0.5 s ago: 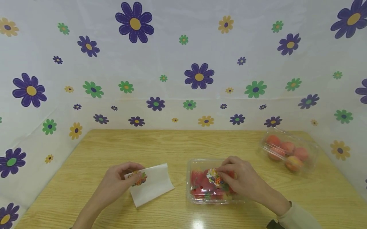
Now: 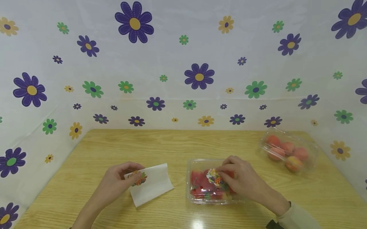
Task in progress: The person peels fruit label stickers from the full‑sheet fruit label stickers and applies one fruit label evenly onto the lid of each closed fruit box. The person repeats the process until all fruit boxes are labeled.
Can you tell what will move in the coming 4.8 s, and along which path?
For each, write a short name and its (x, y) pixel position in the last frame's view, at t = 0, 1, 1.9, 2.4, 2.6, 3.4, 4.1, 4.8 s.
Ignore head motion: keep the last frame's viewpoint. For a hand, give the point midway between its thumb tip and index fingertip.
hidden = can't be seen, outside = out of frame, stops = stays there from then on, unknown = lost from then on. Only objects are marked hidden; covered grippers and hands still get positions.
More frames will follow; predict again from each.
right hand: (209, 170) (210, 170) (209, 173) (210, 171) (211, 169) (219, 164) (225, 163) (226, 165)

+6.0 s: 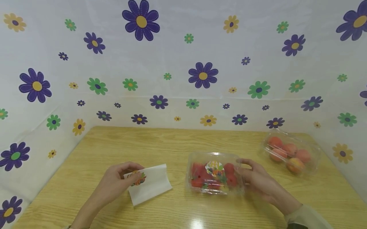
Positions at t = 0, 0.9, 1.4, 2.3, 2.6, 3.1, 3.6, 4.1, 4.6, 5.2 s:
clear box of strawberries: (214, 174) (214, 162) (211, 157) (206, 146) (205, 145) (206, 144) stops
white sticker backing sheet: (150, 184) (150, 184) (150, 184) (150, 184) (150, 183) (149, 184) (149, 184) (147, 182) (140, 174) (139, 168)
round colorful fruit sticker: (214, 169) (213, 157) (211, 152) (205, 140) (205, 138) (206, 137) stops
round colorful fruit sticker: (137, 178) (137, 178) (137, 177) (137, 178) (137, 178) (136, 178) (136, 178) (134, 178) (126, 174) hidden
left hand: (141, 167) (141, 167) (141, 166) (140, 167) (141, 167) (140, 166) (139, 166) (137, 165) (131, 162) (126, 160)
right hand: (227, 159) (225, 149) (222, 145) (216, 136) (215, 134) (215, 133) (217, 133) (224, 133) (253, 135) (276, 145)

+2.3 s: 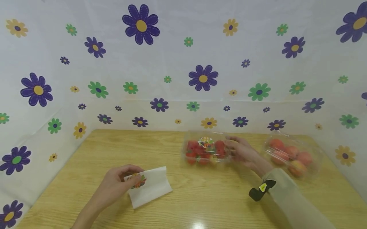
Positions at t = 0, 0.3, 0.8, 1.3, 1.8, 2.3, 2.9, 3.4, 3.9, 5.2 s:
white sticker backing sheet: (150, 187) (150, 187) (149, 187) (149, 187) (147, 185) (140, 177) (140, 171) stops
round colorful fruit sticker: (138, 181) (138, 181) (137, 181) (136, 181) (134, 181) (127, 177) hidden hidden hidden hidden
left hand: (141, 170) (141, 170) (140, 169) (140, 169) (138, 168) (131, 164) (127, 162) (122, 170) (124, 174) (124, 177)
right hand: (216, 138) (216, 136) (216, 135) (218, 135) (225, 135) (254, 137) (277, 147) (279, 151) (279, 154) unknown

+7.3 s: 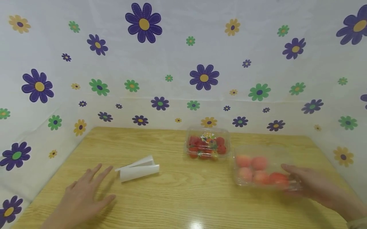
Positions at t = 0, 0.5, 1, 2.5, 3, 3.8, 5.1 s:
clear box of peaches: (265, 169) (242, 177) (222, 183) (209, 189) stops
left hand: (114, 177) (104, 176) (101, 174) (98, 173) (111, 173) (137, 179) (124, 170)
right hand: (270, 166) (250, 176) (238, 181) (228, 188) (241, 175) (256, 180) (258, 182)

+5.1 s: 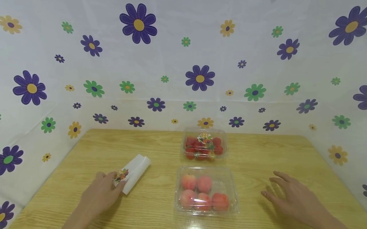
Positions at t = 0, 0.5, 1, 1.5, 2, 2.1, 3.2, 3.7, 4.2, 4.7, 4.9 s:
white sticker backing sheet: (134, 174) (134, 175) (136, 173) (134, 171) (136, 179) (136, 181) (150, 187) (150, 188) (150, 195) (150, 199) (150, 198)
round colorful fruit sticker: (121, 176) (121, 179) (124, 173) (125, 163) (129, 169) (129, 169) (149, 175) (148, 175) (145, 181) (142, 185) (142, 186)
left hand: (120, 173) (115, 179) (116, 170) (117, 159) (119, 164) (120, 164) (138, 174) (137, 175) (137, 176) (134, 176) (133, 175)
right hand: (254, 182) (254, 180) (246, 173) (219, 164) (192, 163) (189, 163) (155, 171) (151, 171) (148, 173) (145, 175) (146, 176)

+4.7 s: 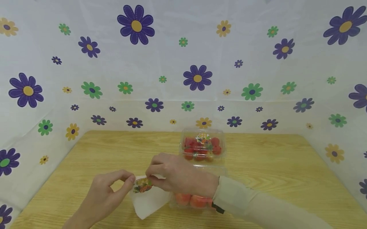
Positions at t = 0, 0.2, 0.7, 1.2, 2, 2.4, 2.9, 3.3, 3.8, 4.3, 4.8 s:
white sticker backing sheet: (150, 198) (150, 198) (149, 196) (149, 198) (147, 197) (147, 196) (147, 193) (146, 192) stops
round colorful fruit sticker: (142, 185) (141, 186) (141, 184) (141, 186) (140, 186) (139, 184) (138, 182) (137, 182) stops
left hand: (133, 176) (132, 175) (133, 171) (131, 173) (130, 171) (129, 169) (128, 168) (127, 168) stops
right hand: (145, 175) (145, 176) (146, 178) (145, 179) (144, 180) (144, 179) (144, 180) (143, 180) stops

